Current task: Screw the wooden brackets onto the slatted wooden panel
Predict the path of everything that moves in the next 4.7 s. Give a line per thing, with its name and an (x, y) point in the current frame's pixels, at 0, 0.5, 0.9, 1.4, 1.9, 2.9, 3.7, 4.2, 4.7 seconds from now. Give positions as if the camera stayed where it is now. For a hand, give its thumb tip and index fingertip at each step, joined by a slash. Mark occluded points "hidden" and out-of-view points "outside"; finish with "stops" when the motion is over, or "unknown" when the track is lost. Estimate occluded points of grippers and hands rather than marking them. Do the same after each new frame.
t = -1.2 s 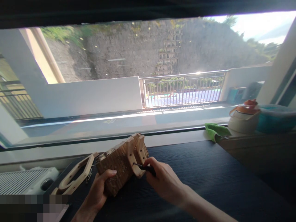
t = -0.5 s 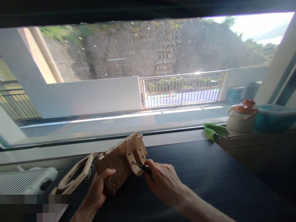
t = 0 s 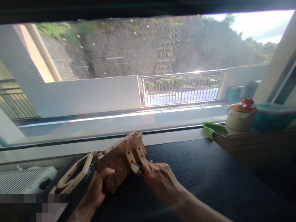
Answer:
right hand: (147, 171)/(144, 174) (151, 168)/(144, 163) (146, 169)/(147, 172) (146, 171)/(147, 174) (146, 171)/(147, 174) (150, 168)/(145, 169) (146, 169)/(142, 170) (149, 169)/(144, 169) (148, 170)/(145, 164)

